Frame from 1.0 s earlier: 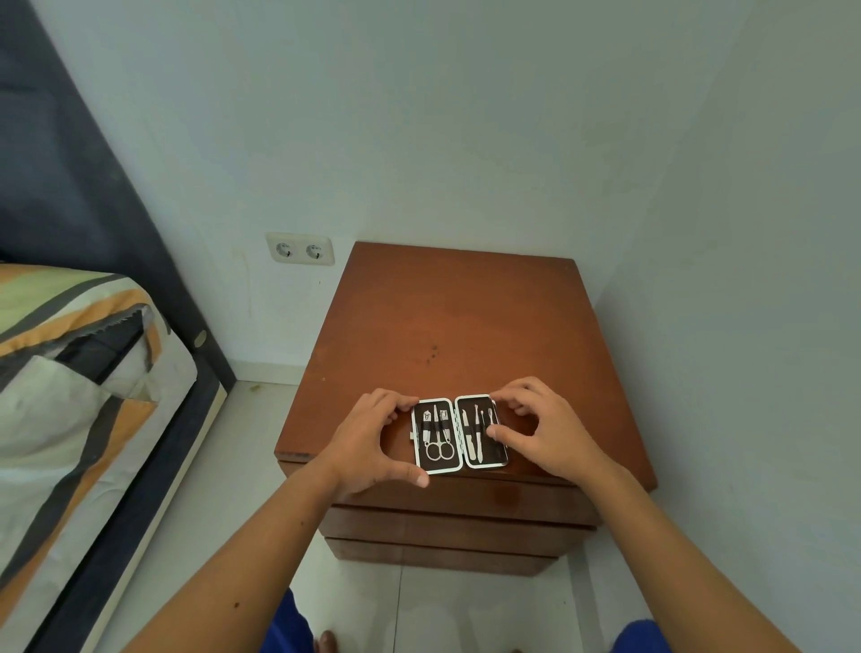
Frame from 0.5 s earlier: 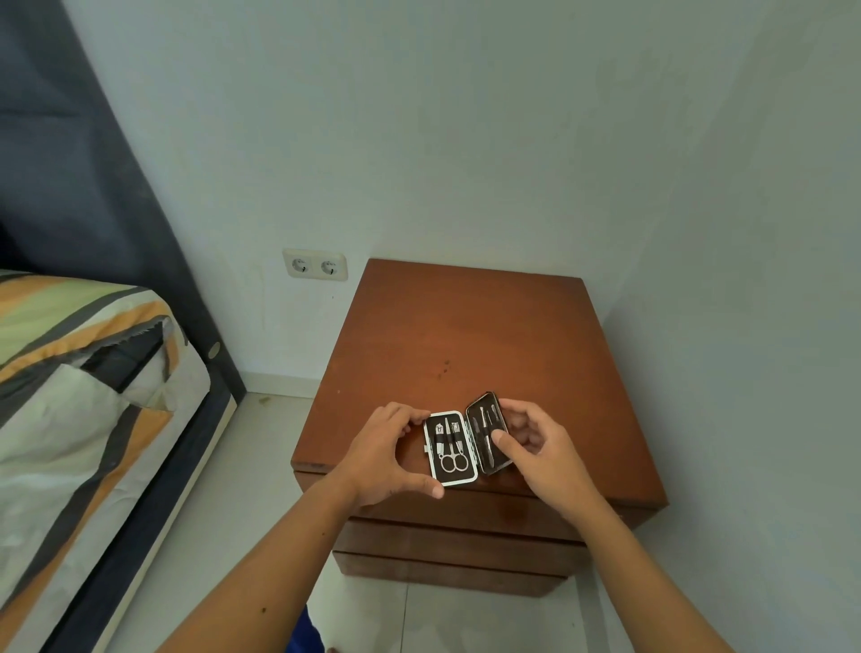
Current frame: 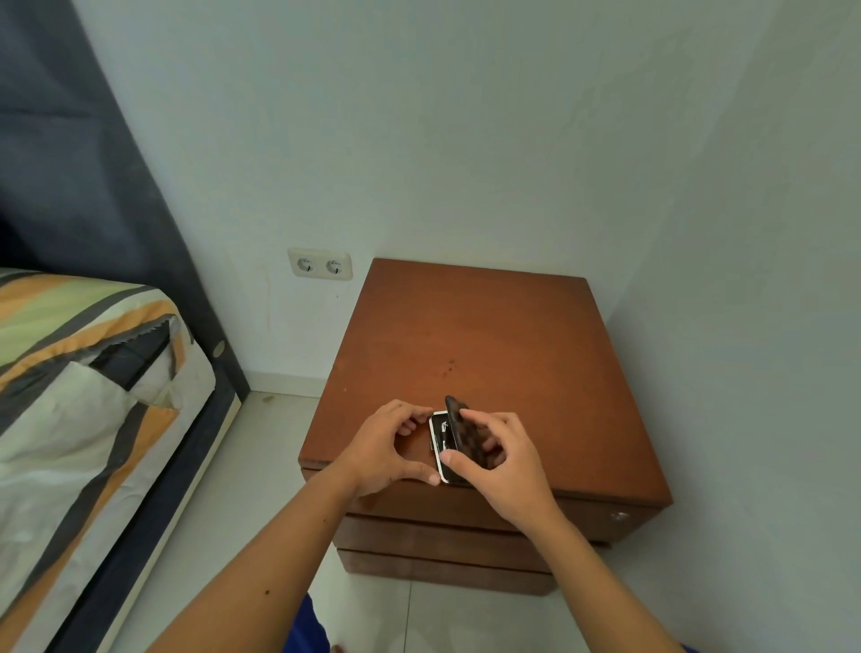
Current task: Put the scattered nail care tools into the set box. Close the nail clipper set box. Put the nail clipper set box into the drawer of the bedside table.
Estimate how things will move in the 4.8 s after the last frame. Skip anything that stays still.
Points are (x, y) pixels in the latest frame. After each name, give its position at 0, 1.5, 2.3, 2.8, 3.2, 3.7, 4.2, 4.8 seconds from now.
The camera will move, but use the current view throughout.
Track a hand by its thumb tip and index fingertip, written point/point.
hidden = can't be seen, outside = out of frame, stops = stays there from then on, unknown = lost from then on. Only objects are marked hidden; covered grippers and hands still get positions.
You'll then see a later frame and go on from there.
wooden bedside table drawer: (471, 509) (471, 509) (471, 509) (471, 509) (476, 507) (474, 519) (474, 577) (478, 630)
left hand: (442, 477)/(433, 411) (437, 449)/(433, 413) (435, 450)/(432, 409) (376, 453)/(347, 418) (346, 461)/(319, 448) (339, 499)/(310, 467) (318, 564)/(277, 524) (290, 609)/(263, 564)
right hand: (446, 454)/(461, 414) (476, 450)/(480, 415) (478, 455)/(483, 415) (576, 468)/(620, 429) (611, 496)/(647, 488) (614, 533)/(640, 521) (640, 616)/(665, 587) outside/(698, 629)

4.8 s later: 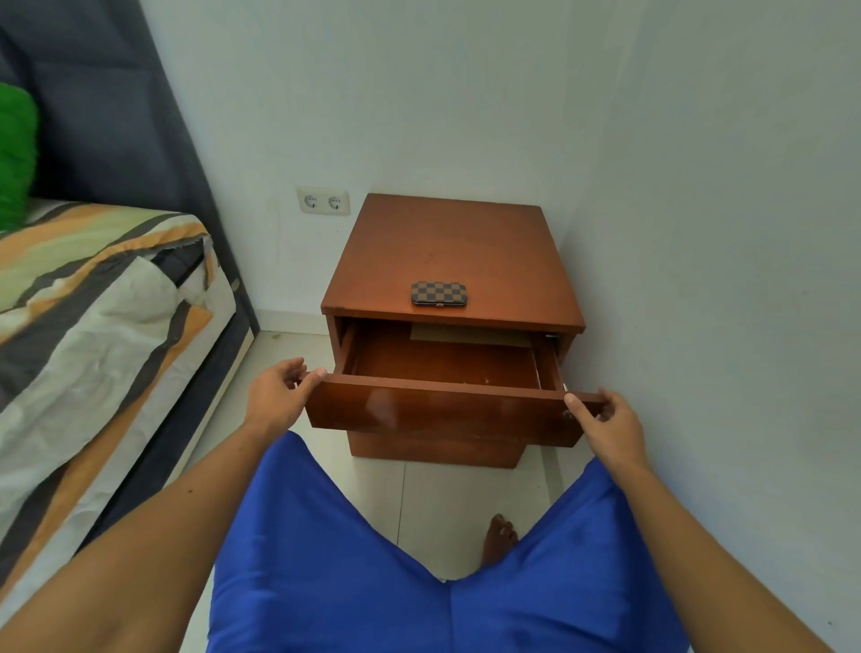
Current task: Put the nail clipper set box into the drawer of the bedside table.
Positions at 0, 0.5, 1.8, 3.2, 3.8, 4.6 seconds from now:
checkered nail care set case: (439, 294) (439, 294) (448, 338) (433, 353) (433, 353) hidden
wooden bedside table drawer: (451, 412) (445, 412) (445, 412) (445, 412) (445, 364) (442, 340)
left hand: (325, 371)/(302, 359) (369, 291)/(349, 269) (401, 280)/(381, 262) stops
right hand: (566, 397)/(593, 390) (489, 302)/(514, 277) (447, 356)/(450, 323) (442, 383)/(444, 345) (441, 339)/(463, 293) (450, 325)/(466, 303)

